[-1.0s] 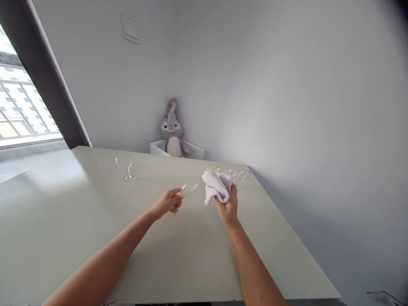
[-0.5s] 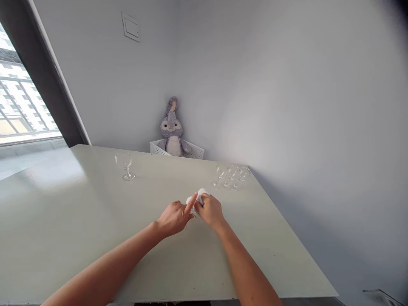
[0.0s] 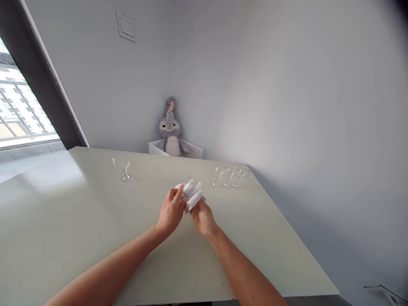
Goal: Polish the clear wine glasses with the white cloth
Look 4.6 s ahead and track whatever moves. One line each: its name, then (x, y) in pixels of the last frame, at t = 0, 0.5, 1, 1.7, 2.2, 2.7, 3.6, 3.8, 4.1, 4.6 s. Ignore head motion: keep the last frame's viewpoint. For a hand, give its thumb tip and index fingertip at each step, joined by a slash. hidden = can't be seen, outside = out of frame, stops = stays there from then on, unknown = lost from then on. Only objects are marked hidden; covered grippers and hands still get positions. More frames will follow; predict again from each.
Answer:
white cloth: (193, 196) (189, 215) (192, 197) (188, 229) (188, 229) (188, 229) (188, 229) (185, 230) (188, 223) (196, 213)
clear wine glass: (191, 190) (184, 196) (184, 196) (175, 195) (214, 186) (228, 185) stops
clear wine glass: (124, 167) (124, 167) (124, 167) (124, 167) (124, 167) (124, 167) (121, 168) (121, 170) (142, 174) (172, 195)
left hand: (182, 201)/(183, 185) (184, 194)/(187, 190) (175, 188)/(171, 185) (184, 200)/(172, 185) (195, 214)/(194, 196) (188, 204)/(189, 206) (123, 175)/(115, 175) (130, 167)/(116, 168) (149, 170)/(146, 169) (178, 200)/(170, 187)
right hand: (197, 195)/(190, 194) (188, 204)/(185, 210) (190, 203)/(187, 201) (197, 198)/(195, 207) (210, 194)/(208, 193) (227, 191)/(225, 191) (199, 209)/(205, 220) (193, 217)/(200, 219) (198, 201)/(198, 205) (208, 197)/(209, 201)

